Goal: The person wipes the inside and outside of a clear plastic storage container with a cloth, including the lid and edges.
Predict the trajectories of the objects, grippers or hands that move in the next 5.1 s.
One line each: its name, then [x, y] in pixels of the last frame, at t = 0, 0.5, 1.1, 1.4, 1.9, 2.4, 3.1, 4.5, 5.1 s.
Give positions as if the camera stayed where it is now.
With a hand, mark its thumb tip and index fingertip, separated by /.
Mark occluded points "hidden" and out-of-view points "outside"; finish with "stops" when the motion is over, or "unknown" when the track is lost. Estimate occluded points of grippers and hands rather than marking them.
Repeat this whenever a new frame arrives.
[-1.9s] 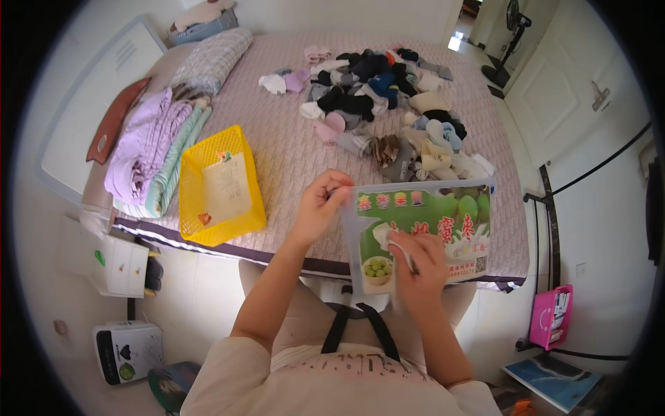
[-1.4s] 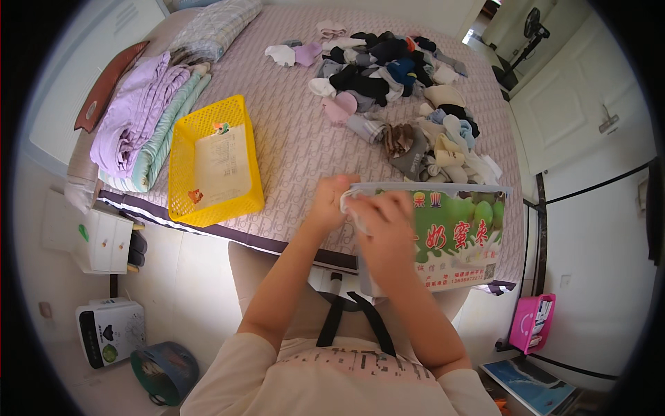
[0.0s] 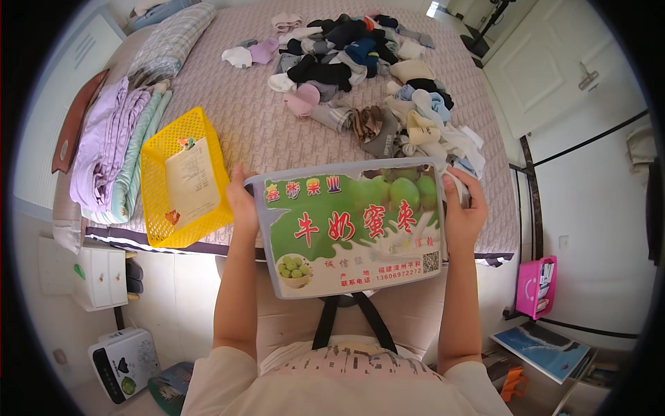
clear plastic storage container with green label: [351, 229] [359, 227] [383, 221] [381, 219] [386, 215] stops
white wiping cloth: [456, 190] [426, 231] [365, 220] [355, 231] [383, 241] [391, 253] [415, 256] [429, 214] [438, 247]
left hand: [231, 165]/[256, 178] [243, 162]/[267, 177] [281, 153]/[306, 181] [282, 146]/[309, 177] [287, 140]/[310, 172] [284, 162]/[295, 145] [347, 278]/[334, 205] [340, 264]/[335, 209] [343, 271]/[332, 212]
right hand: [445, 180]/[448, 171] [433, 241]/[430, 225] [330, 241]/[305, 226] [325, 252]/[303, 236] [356, 258]/[334, 243] [351, 273]/[338, 264] [372, 282]/[353, 269] [393, 235]/[372, 207] [412, 279]/[393, 255]

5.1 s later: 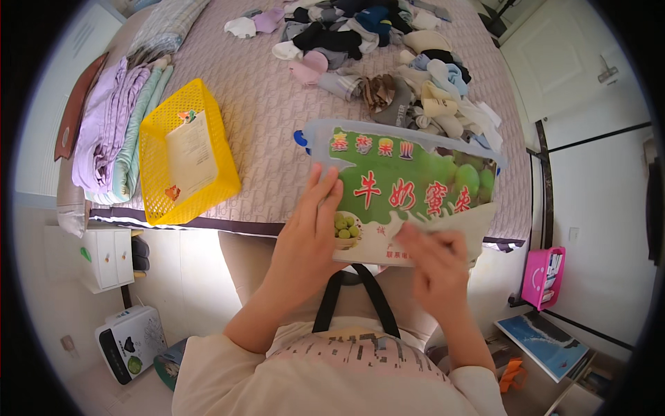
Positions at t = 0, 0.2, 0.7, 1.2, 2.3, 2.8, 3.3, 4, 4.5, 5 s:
white wiping cloth: [452, 229] [444, 236] [473, 217] [463, 174] [467, 275] [498, 182] [494, 181] [484, 180] [478, 206] [466, 193]
left hand: [349, 248]/[339, 184] [349, 246]/[339, 178] [355, 247]/[370, 180] [360, 252]/[370, 183] [358, 241]/[367, 173] [363, 153]/[347, 116] [340, 157]/[339, 124] [436, 194]/[460, 168] [465, 151]/[481, 154] [453, 148]/[458, 148]
right hand: [422, 261]/[403, 234] [403, 268]/[382, 244] [461, 240]/[462, 210] [457, 205]/[469, 162] [483, 272]/[483, 255] [484, 169]/[497, 157] [479, 163]/[484, 157] [478, 161]/[482, 162] [470, 188]/[476, 176] [466, 157]/[465, 144]

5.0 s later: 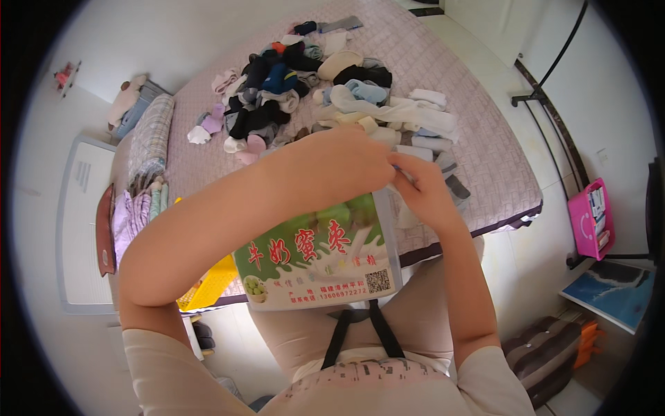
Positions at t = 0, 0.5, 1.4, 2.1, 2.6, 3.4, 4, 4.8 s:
clear plastic storage container with green label: [312, 239] [310, 240] [309, 247] [308, 258] [308, 250] [304, 252] [295, 261] [294, 263]
white wiping cloth: [407, 208] hidden hidden hidden hidden hidden [393, 215] [386, 263]
left hand: [355, 178]/[365, 174] [345, 190]/[361, 189] [335, 194]/[351, 184] [335, 212]/[345, 191] [329, 250]/[336, 237] [322, 243]/[329, 235] [306, 255]/[310, 243] [319, 248]/[319, 228]
right hand: [389, 172]/[383, 159] [385, 176]/[377, 163] [377, 177]/[371, 165] [373, 184]/[364, 171] [388, 177]/[380, 165] [382, 176]/[376, 165] [368, 211]/[375, 185] [372, 247]/[367, 240]

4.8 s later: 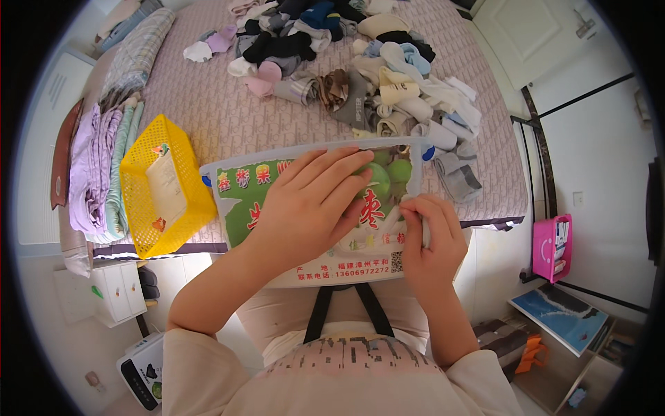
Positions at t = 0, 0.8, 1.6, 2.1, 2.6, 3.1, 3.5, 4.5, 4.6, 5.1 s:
clear plastic storage container with green label: [317, 214] [318, 218] [314, 206] [314, 204] [308, 196] [304, 168] [300, 188] [311, 183] stops
white wiping cloth: [424, 231] hidden [410, 251] [412, 237] [427, 236] [429, 225] [431, 213] [407, 256] [398, 264] [375, 285]
small torn label scrap: hidden hidden hidden hidden hidden [335, 306] hidden hidden hidden [342, 266]
left hand: [352, 200]/[366, 177] [354, 207]/[368, 184] [388, 200]/[404, 192] [376, 200]/[389, 183] [322, 200]/[343, 176] [309, 302]/[330, 289] [316, 179]/[325, 150] [361, 239]/[363, 232] [362, 251]/[365, 243] [341, 268]/[340, 256]
right hand: [408, 211]/[410, 203] [383, 246]/[381, 242] [370, 271]/[410, 194] [378, 247]/[403, 184] [394, 242]/[386, 176] [424, 206]/[394, 144] [415, 214]/[381, 154] [376, 265]/[383, 223] [367, 258]/[369, 232] [356, 271]/[363, 261]

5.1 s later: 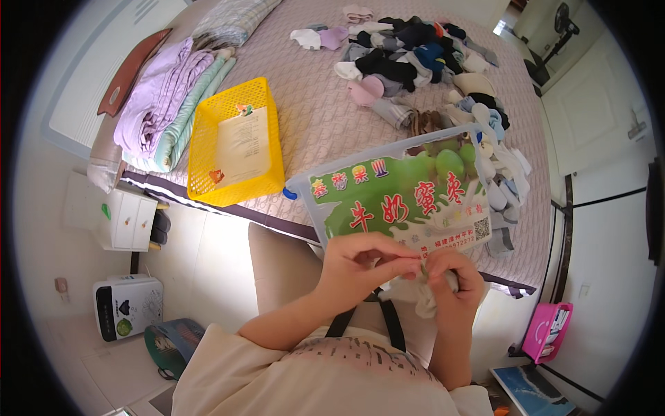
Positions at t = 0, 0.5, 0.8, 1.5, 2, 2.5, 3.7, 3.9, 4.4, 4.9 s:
clear plastic storage container with green label: [395, 200] [395, 200] [395, 200] [404, 190] [396, 189] [382, 193] [422, 231] [419, 223] [413, 211] [407, 221]
white wiping cloth: [431, 292] [415, 299] [449, 303] [492, 264] [498, 270] [450, 237] [402, 196] [400, 286] [390, 293] [392, 270]
small torn label scrap: [421, 265] [416, 265] [431, 257] hidden hidden [530, 251] stops
left hand: [409, 270]/[414, 260] [398, 276]/[413, 266] [410, 260]/[417, 240] [405, 269]/[426, 245] [388, 262]/[408, 204] [372, 270]/[392, 242] [352, 148]/[370, 171] [342, 136]/[368, 161] [322, 120]/[336, 160] [317, 132]/[345, 139]
right hand: [419, 277]/[429, 270] [410, 274]/[418, 247] [431, 284]/[439, 260] [526, 248]/[516, 248] [534, 252]/[528, 242] [442, 256]/[444, 247] [406, 241]/[397, 222] [404, 323]/[392, 315] [406, 325]/[399, 318] [402, 307]/[393, 291]

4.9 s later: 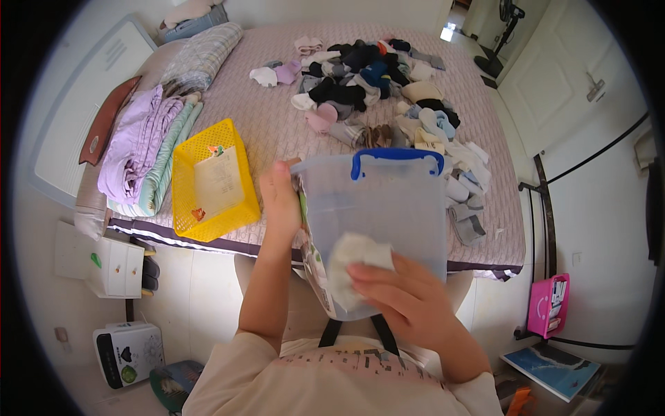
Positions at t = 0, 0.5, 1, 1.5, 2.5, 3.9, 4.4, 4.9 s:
clear plastic storage container with green label: [372, 227] [417, 238] [406, 236] [401, 235] [410, 225] [398, 215] [421, 211] [419, 211]
white wiping cloth: [356, 265] [370, 197] [429, 188] [419, 195] [452, 240] [457, 202] [429, 249] [476, 183]
left hand: [276, 160]/[303, 163] [366, 179]/[362, 198] [340, 183]/[351, 192] [332, 185]/[349, 193] [343, 154]/[370, 160] [311, 141]/[352, 154] [354, 136]/[376, 152] [336, 138]/[361, 156]
right hand: [375, 298]/[360, 282] [393, 232]/[370, 210] [425, 222]/[418, 186] [423, 233]/[404, 194] [448, 272]/[434, 244] [462, 239]/[449, 215] [387, 285]/[376, 256] [480, 203]/[476, 179]

